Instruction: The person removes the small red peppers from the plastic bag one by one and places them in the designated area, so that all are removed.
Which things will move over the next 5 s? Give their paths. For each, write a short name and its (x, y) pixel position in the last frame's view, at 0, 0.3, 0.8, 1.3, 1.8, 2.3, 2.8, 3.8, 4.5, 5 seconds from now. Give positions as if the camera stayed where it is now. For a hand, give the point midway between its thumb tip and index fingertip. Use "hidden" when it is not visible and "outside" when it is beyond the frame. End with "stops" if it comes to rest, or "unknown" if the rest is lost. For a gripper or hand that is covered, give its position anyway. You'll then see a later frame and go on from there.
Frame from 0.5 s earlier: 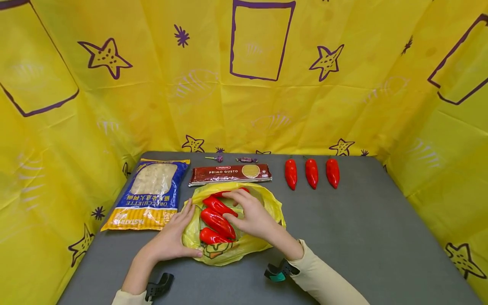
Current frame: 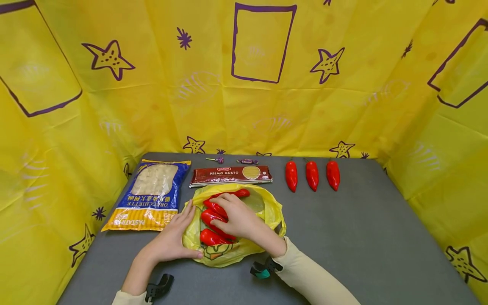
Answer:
small red pepper: (216, 223) (215, 220) (214, 220) (213, 220) (210, 220) (209, 219) (213, 218) (234, 218) (256, 206) (273, 197)
right hand: (207, 213) (204, 216) (204, 218) (204, 218) (203, 218) (200, 220) (203, 218) (221, 207) (248, 194) (266, 184)

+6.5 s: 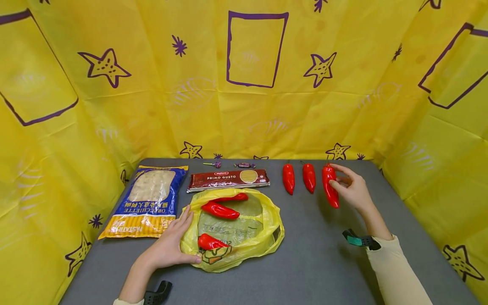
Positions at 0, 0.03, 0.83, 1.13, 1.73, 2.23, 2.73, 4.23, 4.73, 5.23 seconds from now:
small red pepper: (330, 186) (332, 186) (350, 182) (350, 182) (350, 181) (348, 179) stops
right hand: (330, 174) (331, 174) (350, 170) (350, 172) (352, 172) (350, 170) (350, 170) (350, 170) (354, 167) (336, 165)

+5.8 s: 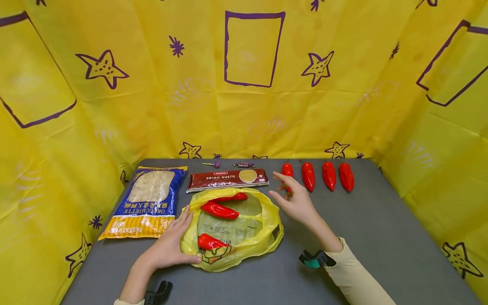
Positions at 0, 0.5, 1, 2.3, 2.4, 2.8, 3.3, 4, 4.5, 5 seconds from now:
small red pepper: (211, 242) (211, 242) (211, 242) (208, 241) (208, 241) (212, 242) (214, 241) (216, 237) (217, 236) (219, 224)
right hand: (268, 185) (216, 218) (202, 239) (194, 246) (195, 245) (200, 248) (202, 245) (204, 241) (204, 240) (203, 227)

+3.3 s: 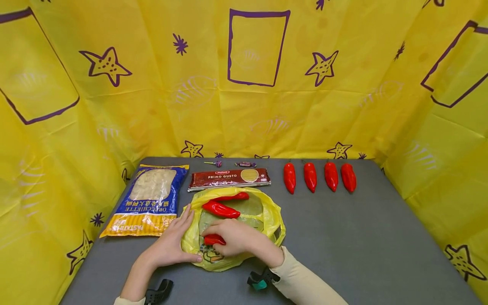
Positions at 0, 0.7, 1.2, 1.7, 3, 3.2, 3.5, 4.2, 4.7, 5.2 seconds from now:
small red pepper: (215, 240) (218, 237) (218, 235) (220, 223) (286, 198) (296, 198) (304, 199) (303, 206) stops
right hand: (203, 244) (206, 240) (205, 239) (205, 226) (277, 184) (289, 183) (300, 184) (298, 192) stops

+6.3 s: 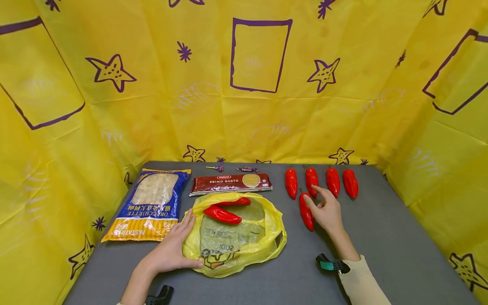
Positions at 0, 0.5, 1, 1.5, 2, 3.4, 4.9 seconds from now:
small red pepper: (223, 215) (223, 215) (223, 215) (223, 215) (218, 212) (218, 220) (223, 226)
right hand: (307, 193) (289, 184) (241, 192) (222, 197) (207, 215) (202, 215) (206, 219)

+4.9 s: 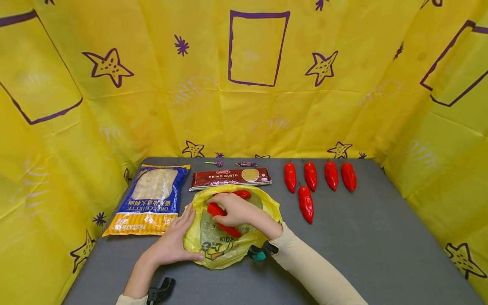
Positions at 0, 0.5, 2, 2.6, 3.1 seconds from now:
small red pepper: (223, 219) (225, 219) (278, 196) (313, 195) (327, 199)
right hand: (206, 212) (209, 210) (270, 181) (311, 180) (326, 185)

